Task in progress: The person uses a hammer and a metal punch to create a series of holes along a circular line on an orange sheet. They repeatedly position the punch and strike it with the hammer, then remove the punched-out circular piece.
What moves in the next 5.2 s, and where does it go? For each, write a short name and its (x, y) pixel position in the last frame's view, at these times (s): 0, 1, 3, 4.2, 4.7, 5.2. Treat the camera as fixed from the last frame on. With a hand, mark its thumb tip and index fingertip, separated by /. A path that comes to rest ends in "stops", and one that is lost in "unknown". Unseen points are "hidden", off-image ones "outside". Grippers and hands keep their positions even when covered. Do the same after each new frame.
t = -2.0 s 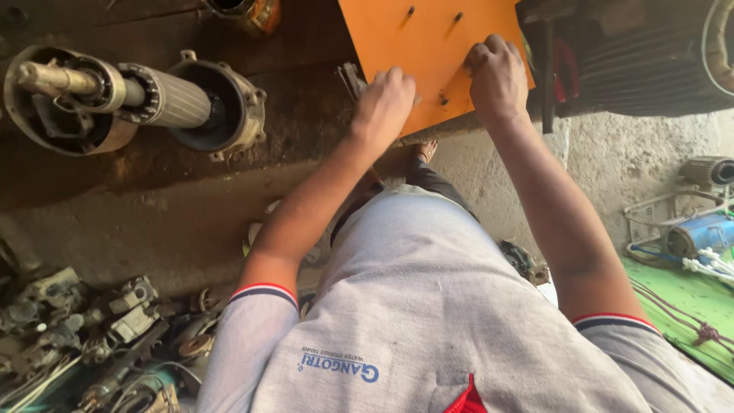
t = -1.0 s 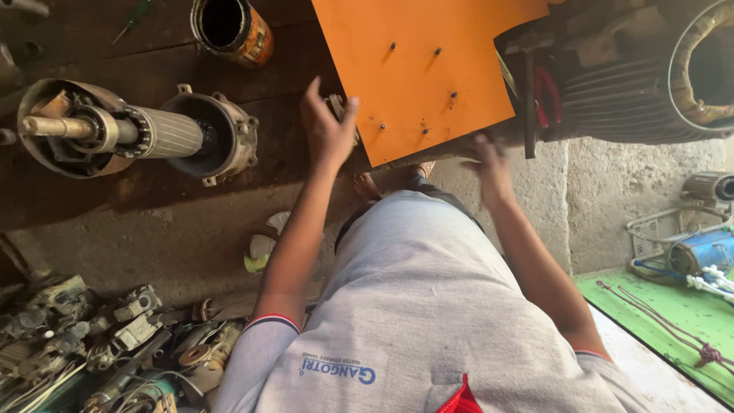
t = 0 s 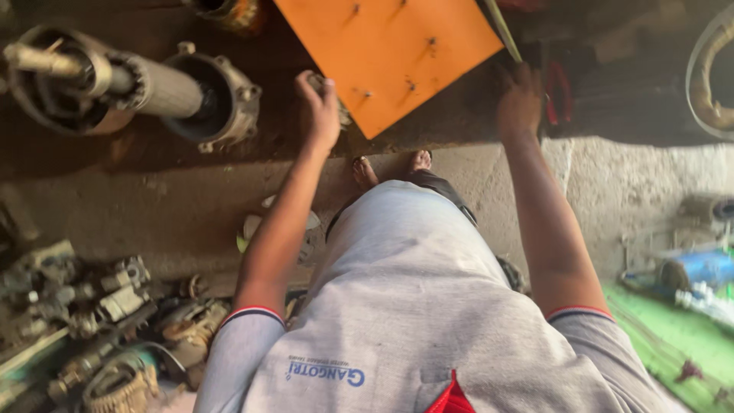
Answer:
orange sheet: (388, 40) (367, 48) (385, 38) (343, 23) stops
metal pump casing: (333, 101) (316, 97) stops
left hand: (329, 79)/(311, 70) (302, 100)/(294, 101) (340, 42)/(339, 38) (334, 102)/(334, 94) stops
right hand: (506, 86)/(496, 68) (474, 82)/(474, 79) (370, 77)/(360, 60) (354, 96)/(336, 52) (341, 92)/(337, 52) (341, 90)/(333, 53)

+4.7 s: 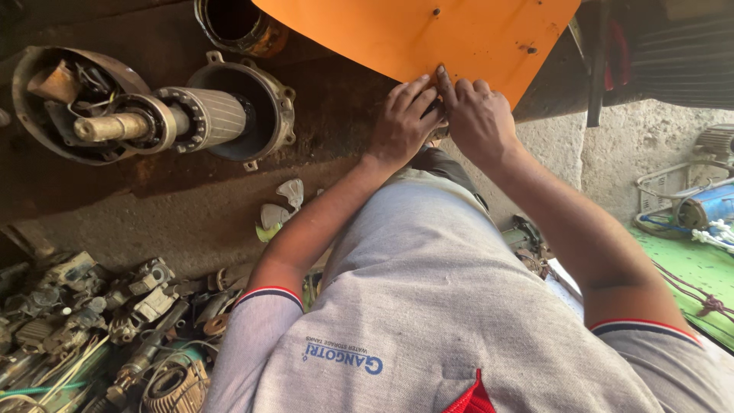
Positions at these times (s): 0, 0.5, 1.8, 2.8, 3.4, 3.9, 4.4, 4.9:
orange sheet: (445, 34) (443, 34) (436, 35) (434, 23) stops
ball-peen hammer: (599, 63) (599, 63) (571, 54) (453, 75) (456, 72) (445, 74) stops
small dark metal punch pin: hidden hidden (398, 63) (413, 55) (411, 54) (406, 52) stops
left hand: (444, 118)/(443, 106) (444, 119)/(442, 103) (407, 61)/(406, 46) (418, 60)/(407, 37) (416, 61)/(402, 39) stops
right hand: (450, 106)/(446, 65) (449, 104)/(441, 66) (566, 89)/(588, 44) (463, 120)/(466, 79) stops

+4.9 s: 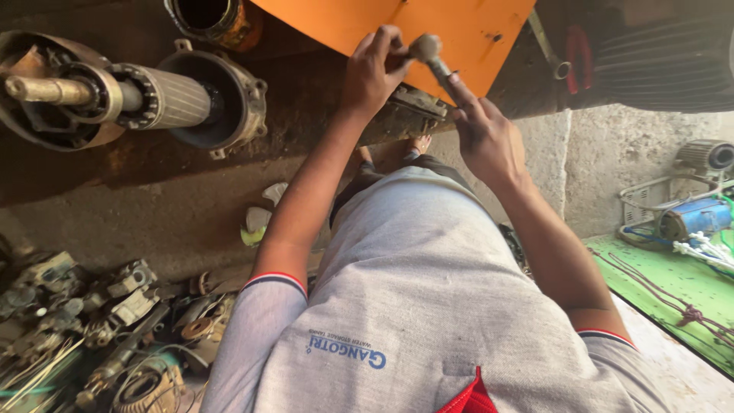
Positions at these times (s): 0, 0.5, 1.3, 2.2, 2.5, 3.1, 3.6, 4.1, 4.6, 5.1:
ball-peen hammer: (443, 73) (567, 54) hidden (522, 78) stops
small dark metal punch pin: (400, 55) (404, 61) (401, 64) (408, 66) (412, 72) (403, 69) (409, 68) stops
left hand: (411, 58)/(397, 40) (413, 63)/(400, 49) (403, 73)/(391, 38) (403, 76)/(398, 48) (409, 83)/(401, 56) (411, 73)/(398, 49) (415, 71)/(401, 50) (415, 69)/(401, 50) (414, 68)/(404, 45) (419, 64)/(406, 45)
right hand: (459, 116)/(459, 78) (555, 75)/(568, 41) (421, 69)/(416, 57) (427, 71)/(419, 65) (423, 75)/(426, 69) (421, 73)/(415, 66) (424, 76)/(423, 68) (433, 73)/(430, 61) (429, 71)/(430, 59) (429, 71)/(426, 66)

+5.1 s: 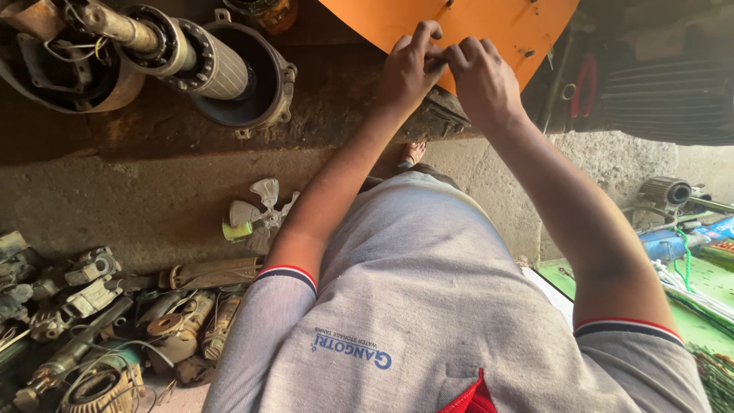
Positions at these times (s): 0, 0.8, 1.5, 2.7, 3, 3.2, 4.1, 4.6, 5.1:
left hand: (446, 55)/(438, 34) (444, 60)/(433, 39) (445, 62)/(432, 39) (445, 55)/(435, 37) (446, 55)/(437, 38) (445, 56)/(436, 38) (445, 52)/(439, 34) (443, 50)/(433, 31) (445, 38)/(437, 33)
right hand: (456, 64)/(454, 58) (456, 69)/(449, 54) (453, 66)/(453, 59) (459, 67)/(463, 56) (459, 66)/(465, 56) (459, 62)/(465, 55) (449, 58)/(468, 63) (452, 58)/(465, 51) (527, 49)/(533, 49)

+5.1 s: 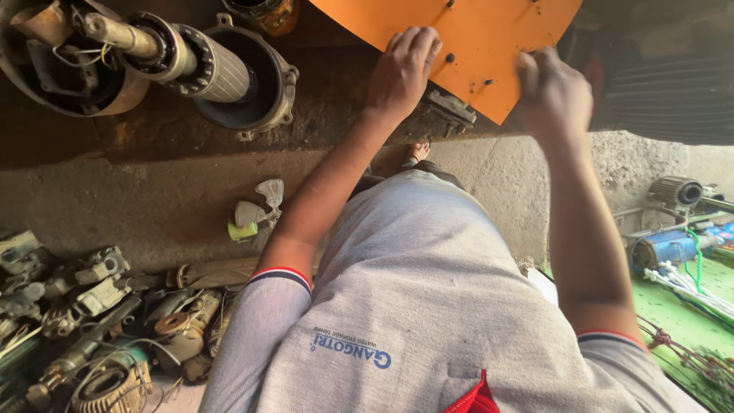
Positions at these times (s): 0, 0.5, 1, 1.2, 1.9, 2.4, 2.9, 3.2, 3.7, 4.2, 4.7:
orange sheet: (470, 32) (468, 32) (490, 46) (519, 36) (492, 46) (492, 46) (492, 46) (468, 43) (488, 45) (494, 53) (486, 57)
ball-peen hammer: (565, 82) (565, 82) (565, 82) (565, 82) (565, 82) (565, 82) (565, 82) (560, 90) (566, 78) (637, 42) (539, 86)
small dark metal punch pin: (450, 57) (450, 57) (450, 57) (454, 68) (444, 71) (440, 71) (435, 73) hidden hidden hidden (436, 69)
left hand: (442, 47)/(434, 42) (443, 57)/(431, 51) (444, 72)/(445, 61) (459, 80)/(448, 60) (454, 76)/(444, 69) (446, 77)/(441, 65) (433, 60)/(425, 58) (452, 57)/(421, 73) (451, 63)/(425, 65) (443, 61)/(419, 62) (485, 133)/(484, 100)
right hand: (522, 58)/(529, 58) (526, 107)/(541, 113) (484, 86)/(499, 72) (475, 73)/(466, 62) (464, 69)/(460, 62) (451, 71)/(458, 68) (446, 72)/(461, 69) (554, 80)/(572, 70) (546, 108)/(574, 80) (615, 99)/(619, 76) (570, 121)/(558, 89)

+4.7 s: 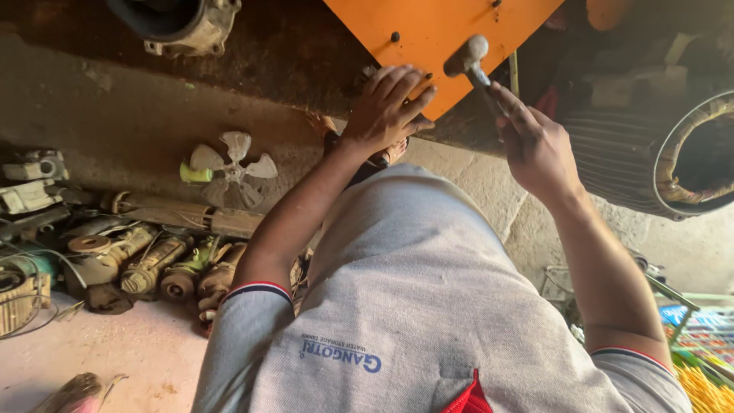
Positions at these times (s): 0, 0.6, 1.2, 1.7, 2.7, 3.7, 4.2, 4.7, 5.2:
ball-peen hammer: (482, 80) (477, 80) (476, 79) (465, 80) (459, 77) (489, 64) (491, 57) (493, 62) (488, 66)
left hand: (430, 124)/(433, 87) (419, 101)/(430, 88) (419, 98)/(428, 87) (418, 97)/(426, 85) (419, 98)/(430, 86) (418, 97)/(430, 85) (421, 113)/(435, 86) (419, 107)/(436, 83) (420, 105)/(435, 84)
right hand: (502, 124)/(498, 89) (498, 122)/(486, 83) (499, 112)/(490, 81) (491, 108)/(481, 80) (488, 110)/(477, 81) (511, 104)/(503, 74) (512, 95)/(503, 65) stops

